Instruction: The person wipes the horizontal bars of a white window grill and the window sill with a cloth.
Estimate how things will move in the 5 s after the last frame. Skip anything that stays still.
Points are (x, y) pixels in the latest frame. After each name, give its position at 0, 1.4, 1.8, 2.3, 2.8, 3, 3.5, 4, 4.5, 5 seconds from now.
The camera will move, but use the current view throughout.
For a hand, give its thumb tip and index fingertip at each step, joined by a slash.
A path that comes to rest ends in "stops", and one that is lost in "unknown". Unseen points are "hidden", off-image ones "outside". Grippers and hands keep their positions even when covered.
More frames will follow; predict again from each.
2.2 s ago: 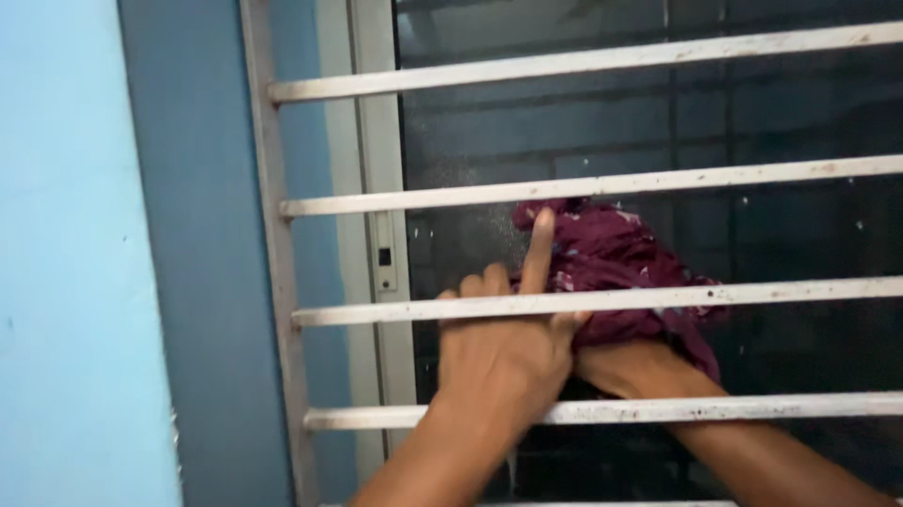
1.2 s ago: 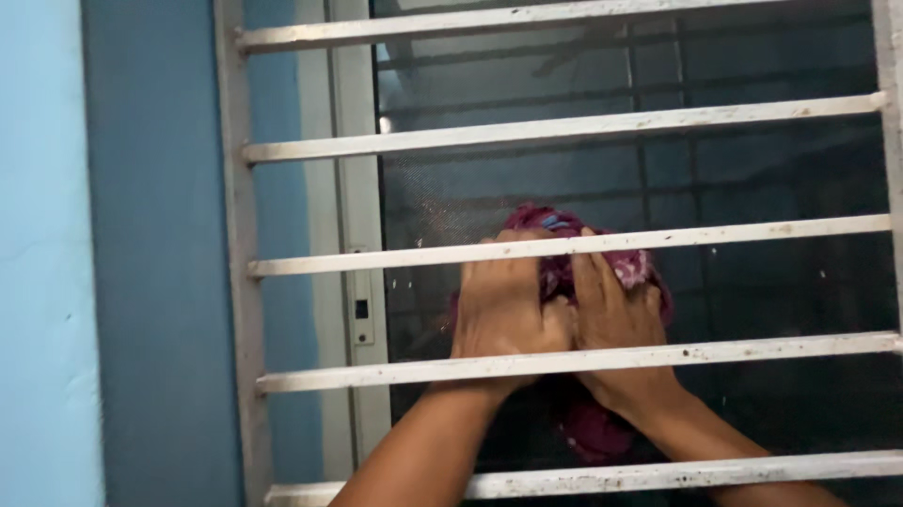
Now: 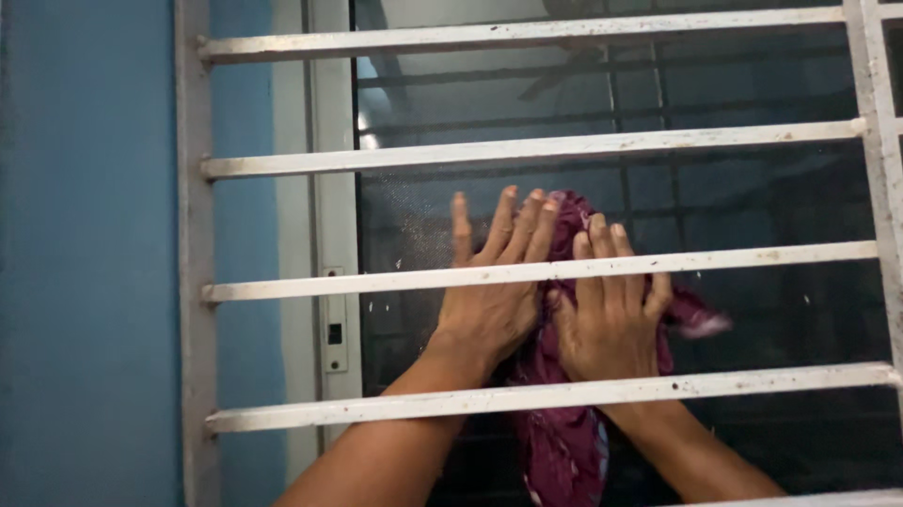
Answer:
maroon patterned cloth: (560, 313) (483, 287) (509, 268) (635, 245) (458, 249) (461, 252) (642, 221) (651, 236) (645, 237) (724, 242)
left hand: (544, 272)/(550, 199) (478, 244)/(467, 183) (507, 254)/(495, 184) (631, 259)/(634, 190) (418, 220)/(380, 166) (426, 226)/(383, 165) (628, 240)/(622, 177) (631, 242)/(636, 181) (592, 245)/(588, 189) (679, 286)/(680, 228)
right hand: (556, 294)/(583, 239) (466, 338)/(485, 247) (513, 282)/(513, 228) (625, 249)/(653, 201) (447, 334)/(434, 259) (457, 325)/(441, 254) (621, 254)/(630, 212) (642, 265)/(664, 213) (563, 286)/(595, 224) (664, 263)/(712, 217)

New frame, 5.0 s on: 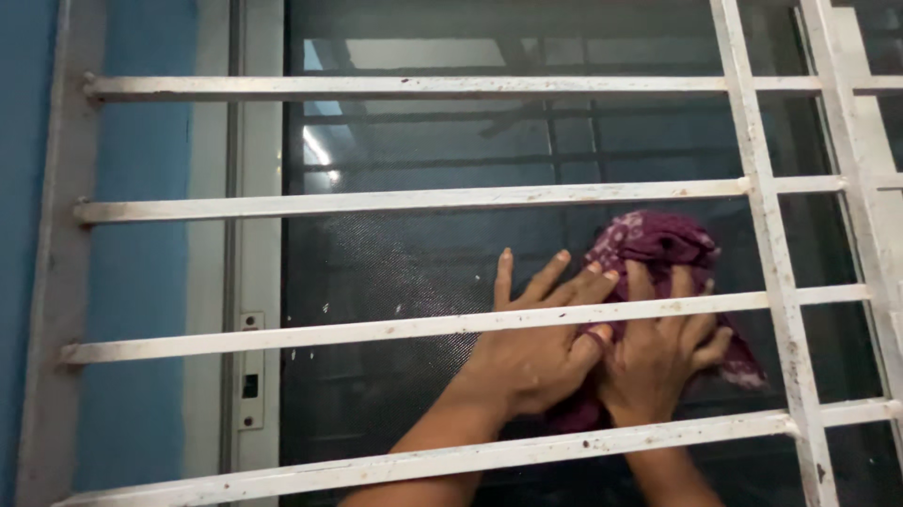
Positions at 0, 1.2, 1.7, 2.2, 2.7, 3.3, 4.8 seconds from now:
maroon patterned cloth: (642, 289) (559, 270) (441, 306) (451, 418) (482, 369) (554, 340) (613, 358)
left hand: (600, 333)/(602, 275) (533, 315)/(542, 253) (428, 355)/(430, 297) (425, 502)/(447, 392) (475, 441)/(480, 348) (539, 400)/(541, 316) (574, 365)/(583, 302)
right hand: (590, 308)/(633, 264) (555, 326)/(554, 262) (447, 390)/(440, 314) (459, 495)/(449, 445) (494, 417)/(481, 366) (551, 384)/(546, 330) (581, 341)/(590, 307)

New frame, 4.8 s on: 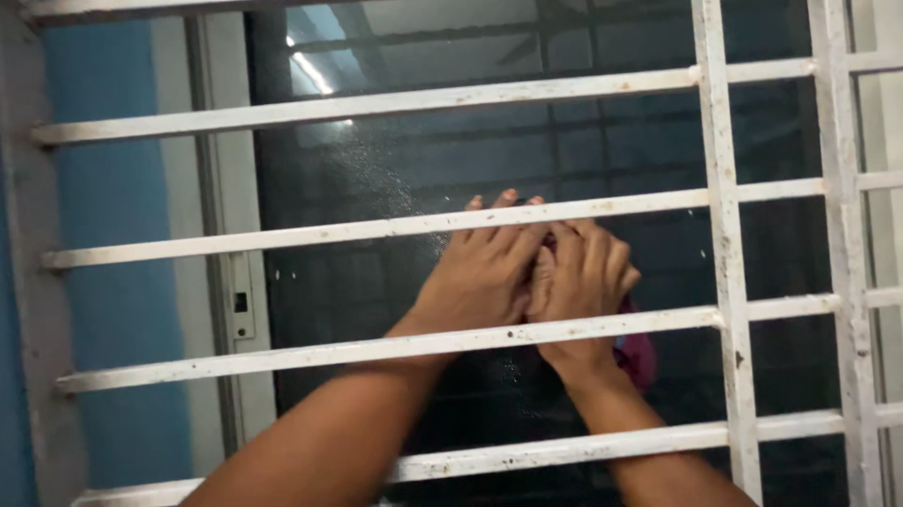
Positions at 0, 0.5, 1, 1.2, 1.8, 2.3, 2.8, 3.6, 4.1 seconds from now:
maroon patterned cloth: (571, 268) (538, 251) (550, 244) (512, 242) (582, 232) (366, 211) (384, 197) (439, 161) (432, 155)
left hand: (535, 276)/(543, 214) (520, 271)/(517, 203) (534, 252)/(542, 199) (501, 255)/(495, 192) (564, 241)/(581, 197) (357, 237)/(352, 182) (370, 205)/(362, 154) (418, 182)/(395, 110) (419, 179)/(363, 114)
right hand: (539, 252)/(554, 220) (531, 256)/(540, 209) (541, 248)/(561, 203) (508, 268)/(517, 212) (564, 233)/(595, 195) (367, 246)/(363, 197) (387, 225)/(378, 176) (432, 368)/(439, 299) (457, 300)/(445, 236)

